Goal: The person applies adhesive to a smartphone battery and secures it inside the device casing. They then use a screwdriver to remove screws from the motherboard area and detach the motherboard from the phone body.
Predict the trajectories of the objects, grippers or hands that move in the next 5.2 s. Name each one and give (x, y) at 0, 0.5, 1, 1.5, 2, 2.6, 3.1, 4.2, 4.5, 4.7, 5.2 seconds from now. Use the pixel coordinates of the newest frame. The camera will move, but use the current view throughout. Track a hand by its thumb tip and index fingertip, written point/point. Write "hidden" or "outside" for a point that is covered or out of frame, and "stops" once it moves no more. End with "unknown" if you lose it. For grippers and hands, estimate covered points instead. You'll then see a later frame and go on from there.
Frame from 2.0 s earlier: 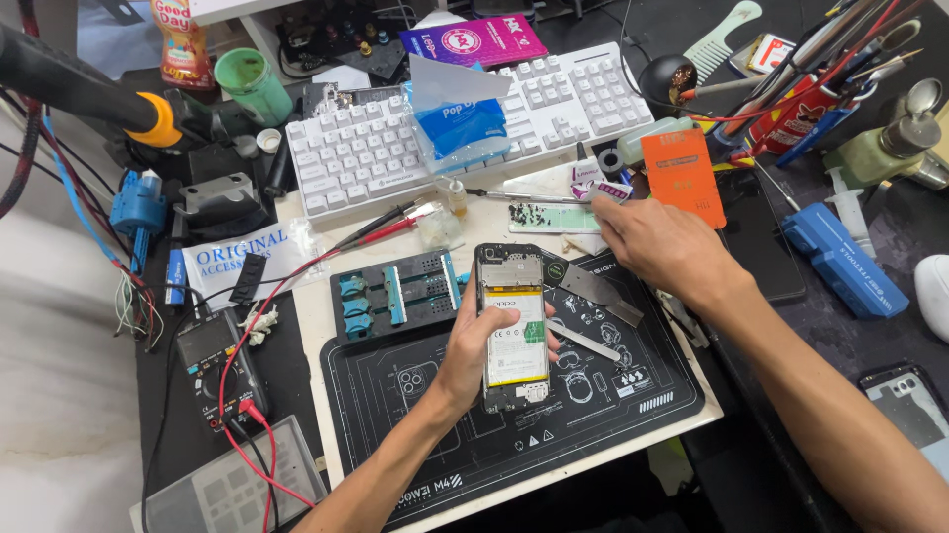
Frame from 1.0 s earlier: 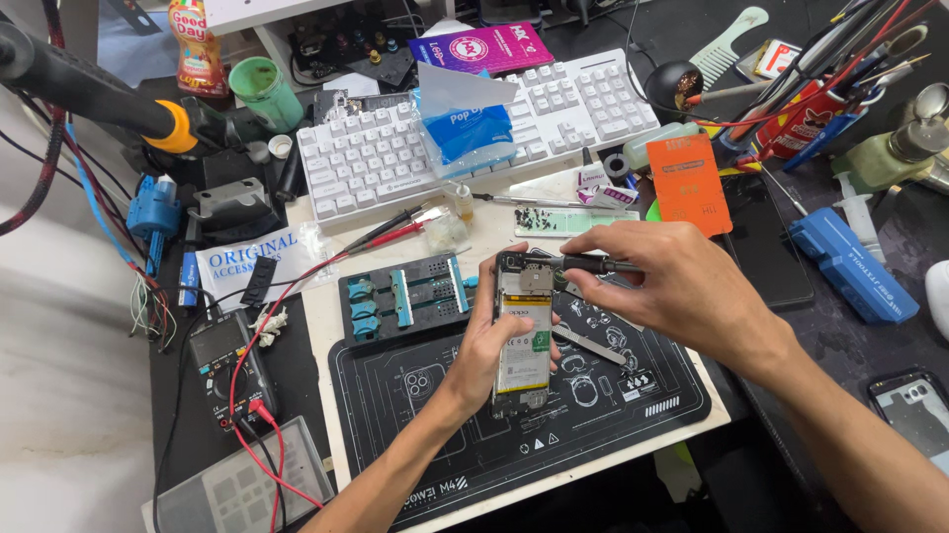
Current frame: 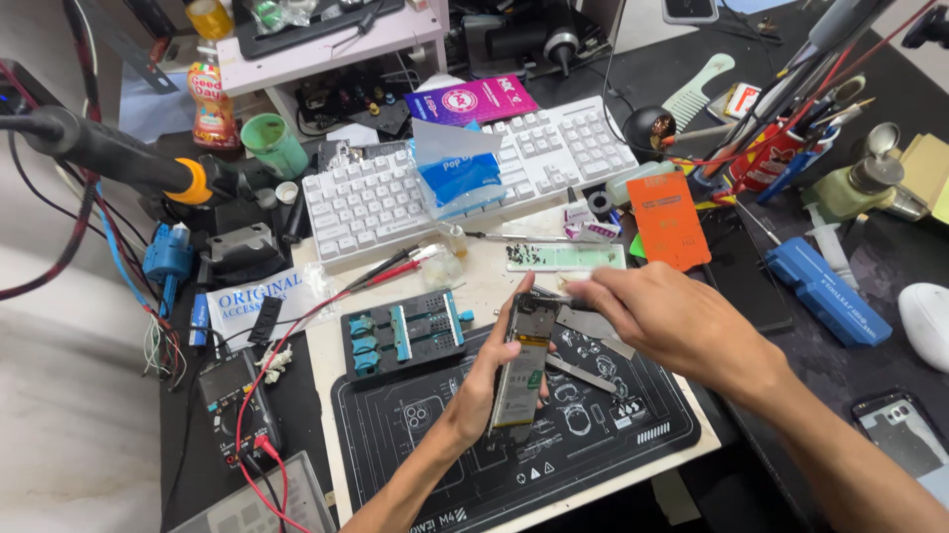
black precision screwdriver: (586, 301) (586, 301) (579, 296) (576, 296) (588, 297) (577, 296) (582, 296) (568, 294) (569, 295) (569, 299) (575, 300)
left hand: (515, 345)/(525, 276) (501, 328)/(522, 271) (500, 325)/(521, 269) (502, 327)/(520, 269) (506, 326)/(519, 268) (503, 326)/(515, 268) (502, 326)/(514, 266) (497, 323)/(509, 265) (498, 323)/(512, 265) (496, 326)/(508, 264) (504, 333)/(517, 270)
right hand: (579, 297)/(587, 291) (566, 317)/(582, 273) (566, 296)/(588, 296) (569, 287)/(581, 289) (570, 318)/(585, 274) (568, 286)/(579, 292) (557, 303)/(578, 276) (557, 295)/(570, 292) (570, 285)/(577, 296) (567, 288)/(581, 299) (575, 292)/(584, 300)

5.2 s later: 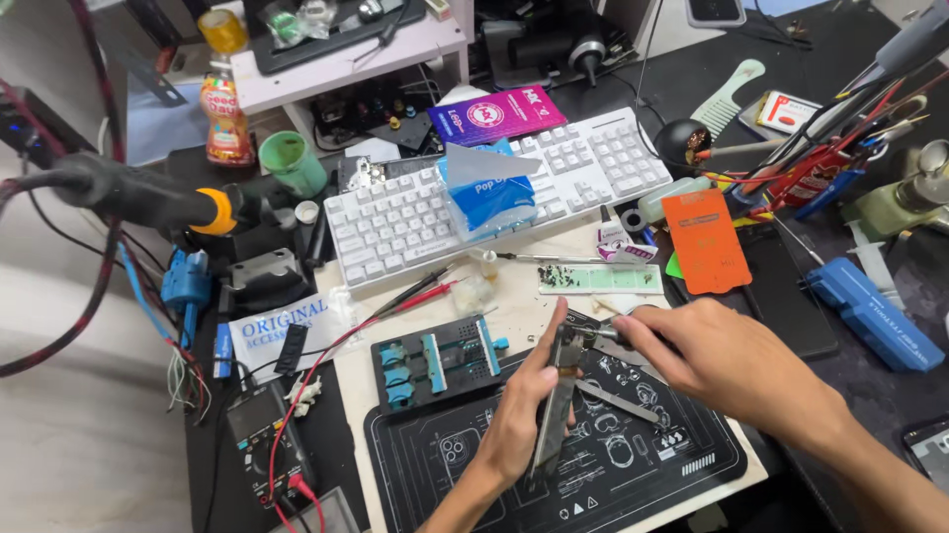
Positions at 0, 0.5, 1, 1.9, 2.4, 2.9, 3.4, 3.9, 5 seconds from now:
opened smartphone with exposed battery: (556, 403) (569, 375) (565, 362) (566, 418) (561, 412) (551, 406) stops
black precision screwdriver: (620, 336) (629, 336) (620, 330) (661, 357) (646, 349) (649, 280) (630, 274) (621, 355) (619, 371)
left hand: (549, 373)/(555, 301) (549, 379)/(563, 328) (540, 367)/(553, 320) (560, 393)/(567, 315) (550, 380)/(558, 308) (524, 361)/(541, 301) (525, 365)/(542, 301) (521, 362)/(537, 304) (528, 365)/(541, 309)
right hand: (621, 330)/(627, 335) (632, 347)/(638, 340) (624, 330)/(625, 331) (634, 363)/(646, 333) (619, 358)/(629, 340) (657, 297)/(658, 281) (635, 292)/(636, 286) (616, 376)/(593, 318) (594, 395)/(589, 355)

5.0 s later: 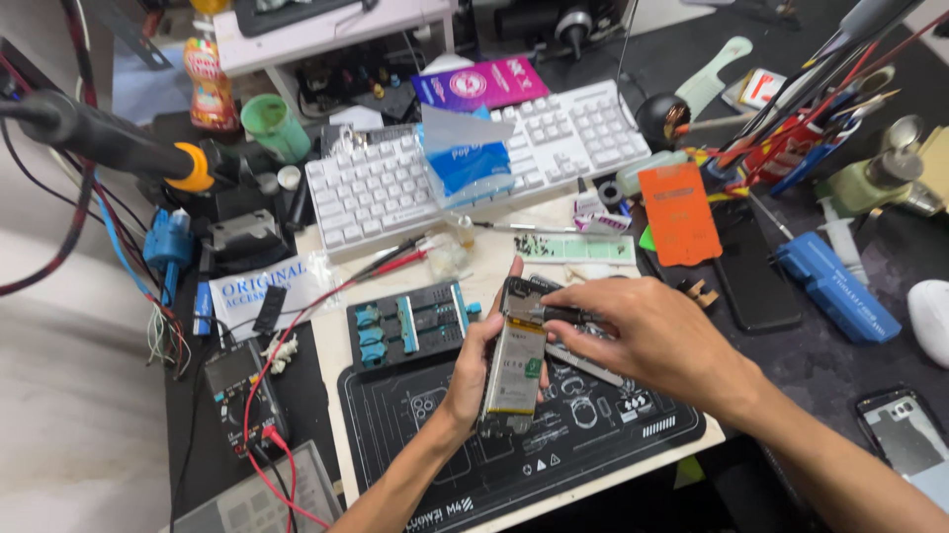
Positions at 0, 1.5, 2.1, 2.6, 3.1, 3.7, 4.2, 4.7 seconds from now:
black precision screwdriver: (575, 314) (590, 320) (571, 332) (577, 332) (585, 324) (578, 318) (585, 322) (595, 296)
left hand: (494, 314)/(512, 266) (482, 312)/(515, 261) (490, 327)/(548, 307) (512, 332)/(518, 267) (513, 325)/(514, 266) (510, 323)/(513, 263) (511, 323)/(513, 264) (485, 305)/(542, 309)
right hand: (551, 335)/(549, 301) (564, 340)/(587, 309) (558, 358)/(575, 324) (573, 339)/(601, 324) (557, 330)/(568, 297) (563, 315)/(572, 303) (554, 341)/(564, 301) (577, 309)/(583, 284)

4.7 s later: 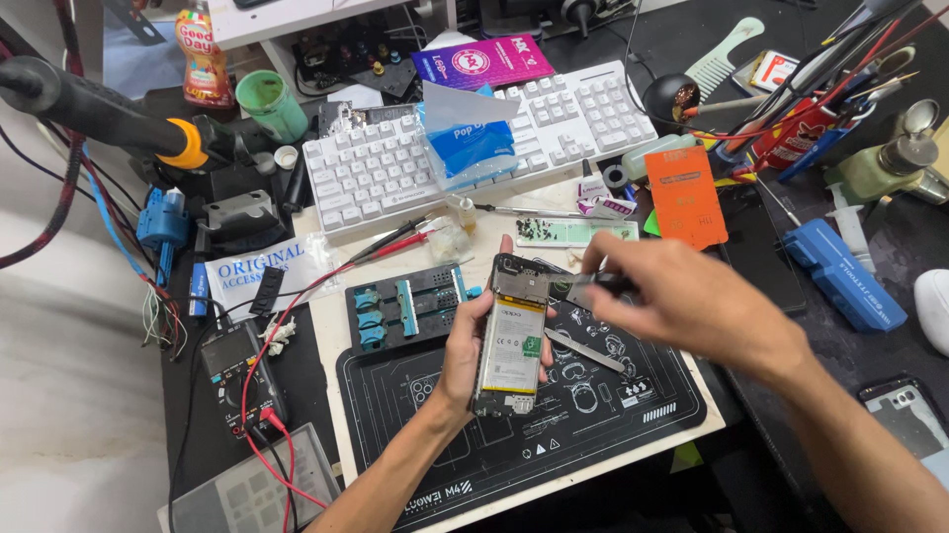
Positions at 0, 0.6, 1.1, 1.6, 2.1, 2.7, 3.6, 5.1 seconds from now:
opened smartphone with exposed battery: (513, 336) (513, 338) (513, 337) (511, 335) (520, 341) (516, 342) (511, 332) (544, 283)
black precision screwdriver: (599, 280) (597, 217) (599, 215) (600, 214) (613, 250) (617, 254) (592, 283) (632, 246)
left hand: (485, 289)/(543, 294) (487, 292)/(504, 241) (489, 291)/(510, 241) (485, 289)/(502, 236) (497, 291)/(560, 296) (486, 289)/(560, 299) (521, 311)/(543, 294) (559, 271)/(564, 222)
right hand: (580, 294)/(587, 268) (609, 237)/(604, 223) (605, 238)/(602, 219) (624, 252)/(602, 223) (578, 263)/(582, 251) (583, 273)/(575, 236) (578, 305)/(572, 262) (628, 220)/(651, 258)

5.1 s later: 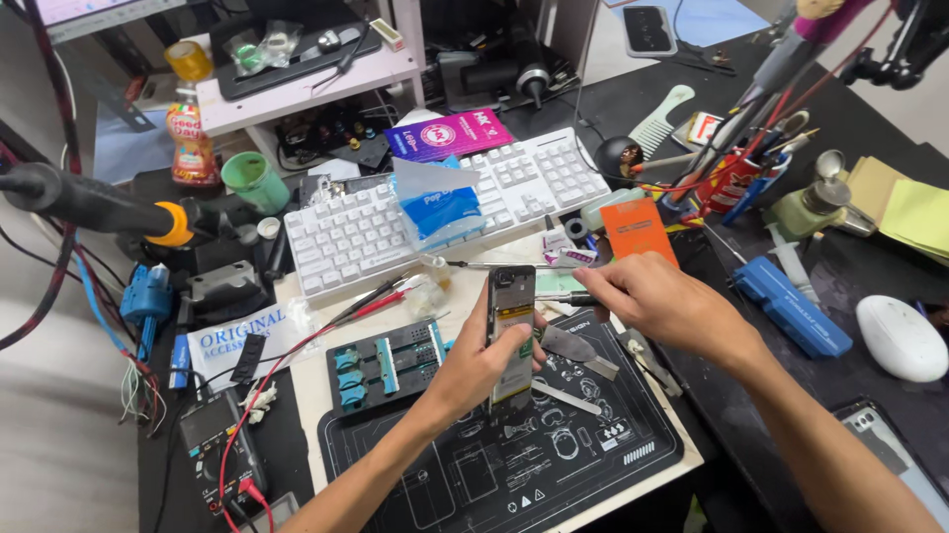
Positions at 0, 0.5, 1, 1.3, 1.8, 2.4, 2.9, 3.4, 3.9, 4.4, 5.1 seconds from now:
opened smartphone with exposed battery: (512, 339) (499, 340) (499, 338) (500, 339) (501, 339) (492, 336) (492, 342) (495, 343) stops
black precision screwdriver: (589, 299) (567, 298) (567, 300) (571, 302) (576, 305) (574, 270) (558, 269) (572, 271) (594, 272) (587, 282) (585, 284)
left hand: (524, 328)/(525, 280) (511, 329)/(509, 279) (512, 328)/(511, 279) (512, 328)/(513, 281) (513, 330)/(514, 282) (501, 318)/(507, 298) (502, 322)/(510, 301) (506, 322)/(514, 304) stops
right hand: (582, 276)/(608, 309) (553, 294)/(556, 273) (560, 301)/(570, 293) (557, 297)/(573, 294) (556, 313)/(566, 285) (578, 287)/(578, 267) (562, 287)/(564, 279) (568, 286)/(567, 267) (586, 292)/(561, 237) (578, 299)/(569, 260) (565, 302)/(566, 264)

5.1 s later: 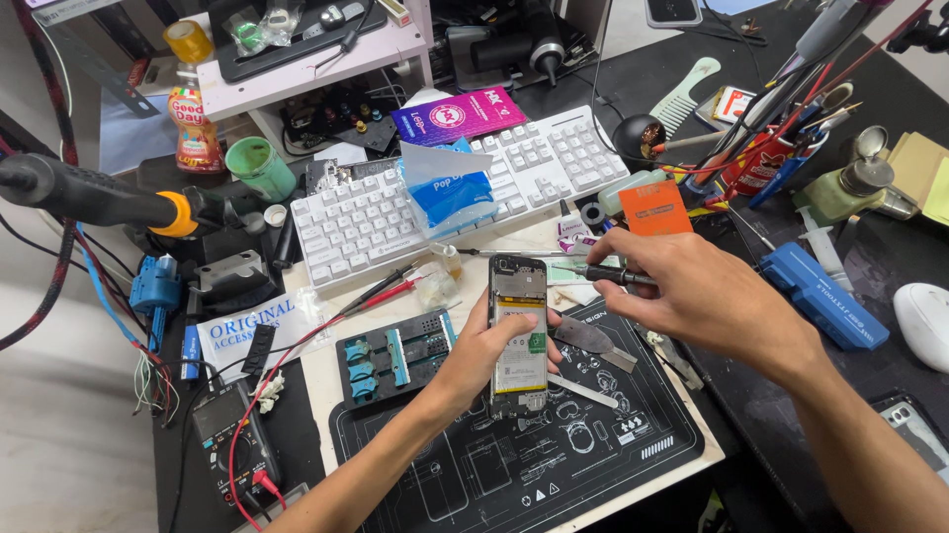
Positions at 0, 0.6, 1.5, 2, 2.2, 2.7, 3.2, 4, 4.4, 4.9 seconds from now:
left hand: (530, 315)/(539, 295) (528, 315)/(538, 295) (538, 324)/(547, 305) (539, 325)/(550, 305) (540, 327)/(551, 307) (541, 329)/(552, 308) (539, 327)/(550, 307) (541, 329)/(558, 311) (538, 330)/(562, 317) (543, 342)/(550, 291)
right hand: (590, 293)/(591, 251) (595, 290)/(596, 249) (604, 300)/(611, 262) (608, 302)/(611, 264) (606, 301)/(612, 263) (610, 297)/(614, 262) (611, 297)/(617, 263) (602, 302)/(607, 272) (607, 303)/(612, 273) (613, 281)/(629, 296)

